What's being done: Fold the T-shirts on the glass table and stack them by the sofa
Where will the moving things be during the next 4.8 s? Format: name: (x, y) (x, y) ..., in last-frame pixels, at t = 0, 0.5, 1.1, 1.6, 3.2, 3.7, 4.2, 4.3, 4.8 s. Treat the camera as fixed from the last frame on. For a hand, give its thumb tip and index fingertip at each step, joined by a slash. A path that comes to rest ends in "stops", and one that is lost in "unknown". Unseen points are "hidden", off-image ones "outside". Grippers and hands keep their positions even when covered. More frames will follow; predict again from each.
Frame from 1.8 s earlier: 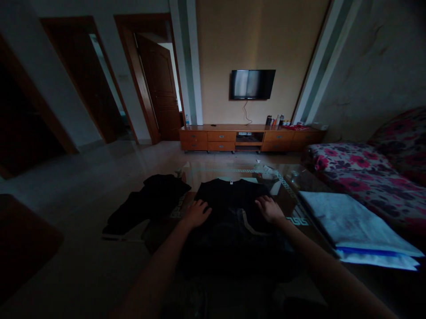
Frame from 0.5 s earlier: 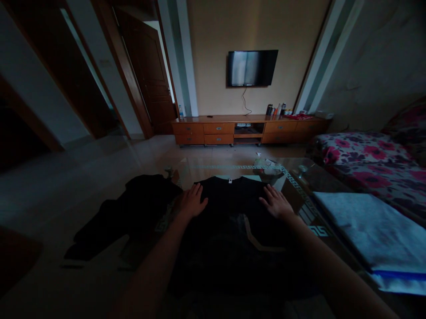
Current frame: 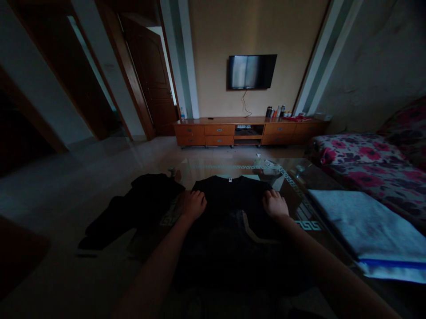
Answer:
black T-shirt with grey print: (236, 230) (233, 226) (234, 218) (232, 215) (241, 218) (241, 220) (240, 212) stops
left hand: (205, 198)/(205, 199) (199, 230)/(197, 212) (203, 208)/(202, 195) (206, 194)/(204, 183) (175, 241)/(172, 241) (176, 239)/(173, 243) (178, 227)/(179, 216) (178, 231)/(179, 210) (176, 235)/(182, 206)
right hand: (264, 198)/(265, 196) (264, 224)/(267, 209) (259, 203)/(262, 192) (255, 190)/(259, 181) (309, 238)/(308, 238) (306, 240)/(314, 244) unknown

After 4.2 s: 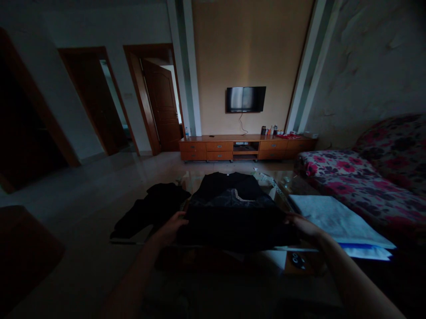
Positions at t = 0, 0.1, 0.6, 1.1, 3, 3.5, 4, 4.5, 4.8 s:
left hand: (188, 221)/(188, 214) (188, 223)/(188, 209) (187, 225)/(191, 205) (186, 221)/(192, 209) (179, 204)/(182, 200) (189, 218)/(193, 212) (187, 211)/(191, 202) (193, 215)/(196, 208) (201, 223)/(201, 213)

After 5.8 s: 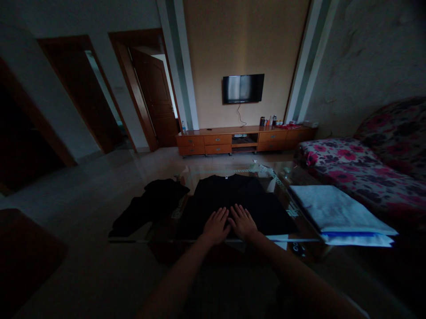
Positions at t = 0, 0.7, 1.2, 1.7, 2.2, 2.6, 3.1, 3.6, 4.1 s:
black T-shirt with grey print: (232, 206) (232, 206) (232, 206) (232, 206) (232, 206) (232, 206) (227, 209) (228, 208) (232, 221)
left hand: (230, 226)/(229, 212) (198, 222)/(196, 211) (226, 214)/(225, 203) (198, 211)/(193, 201) (195, 215)/(190, 204) (195, 199)/(193, 198) (199, 186)/(198, 180) (199, 185)/(203, 181) (187, 209)/(194, 206)
right hand: (229, 220)/(231, 209) (270, 220)/(273, 210) (227, 214)/(228, 202) (270, 209)/(273, 200) (269, 213)/(273, 203) (266, 198)/(270, 193) (255, 185)/(255, 180) (256, 180)/(252, 178) (273, 204)/(268, 204)

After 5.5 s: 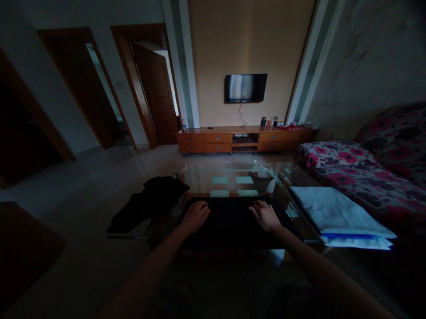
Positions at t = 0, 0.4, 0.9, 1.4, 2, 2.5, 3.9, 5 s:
black T-shirt with grey print: (231, 222) (231, 222) (231, 222) (231, 222) (231, 222) (231, 222) (231, 222) (236, 215)
left hand: (210, 211)/(211, 211) (219, 231)/(216, 205) (229, 213)/(229, 201) (213, 209)/(207, 198) (205, 203)/(200, 193) (217, 218)/(208, 204) (198, 206)/(189, 199) (199, 204)/(199, 198)
right hand: (251, 209)/(250, 209) (243, 223)/(248, 203) (227, 208)/(229, 199) (252, 208)/(257, 198) (257, 205)/(268, 196) (246, 216)/(255, 204) (254, 208)/(260, 200) (224, 202)/(224, 200)

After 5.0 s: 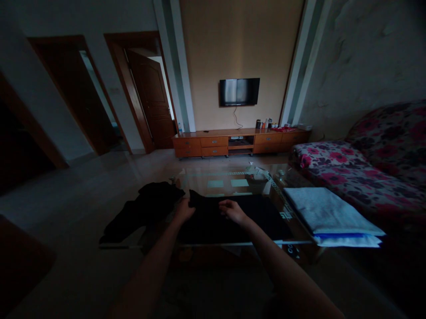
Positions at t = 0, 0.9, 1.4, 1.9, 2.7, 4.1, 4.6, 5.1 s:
black T-shirt with grey print: (230, 220) (257, 215) (259, 219) (251, 215) (232, 239) (232, 246) (233, 247) (230, 246)
left hand: (195, 209)/(195, 203) (218, 215)/(217, 218) (218, 219)/(217, 221) (220, 214)/(220, 211) (229, 220)/(226, 219) (228, 225)/(227, 220) (221, 217)/(227, 221) (220, 216)/(225, 223)
right hand: (219, 206)/(220, 204) (266, 193)/(264, 191) (269, 206)/(272, 207) (252, 198)/(252, 197) (239, 220)/(231, 204) (234, 223)/(234, 212) (232, 220)/(229, 215) (225, 225)/(223, 221)

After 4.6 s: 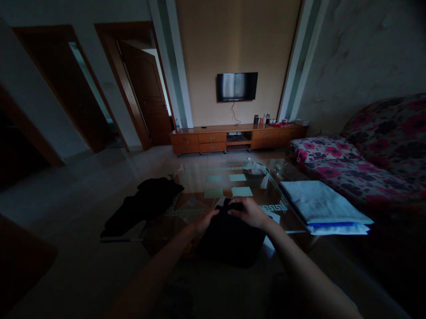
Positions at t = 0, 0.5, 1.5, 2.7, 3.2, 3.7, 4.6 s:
black T-shirt with grey print: (230, 236) (227, 235) (228, 234) (222, 216) (221, 216) (221, 217) (227, 219)
left hand: (219, 210)/(225, 214) (218, 209)/(223, 216) (219, 213)/(216, 207) (195, 235)/(205, 228) (216, 207)/(214, 195) (214, 207)/(210, 199) (214, 215)/(215, 202)
right hand: (230, 213)/(227, 208) (223, 217)/(221, 213) (239, 228)/(240, 223) unknown

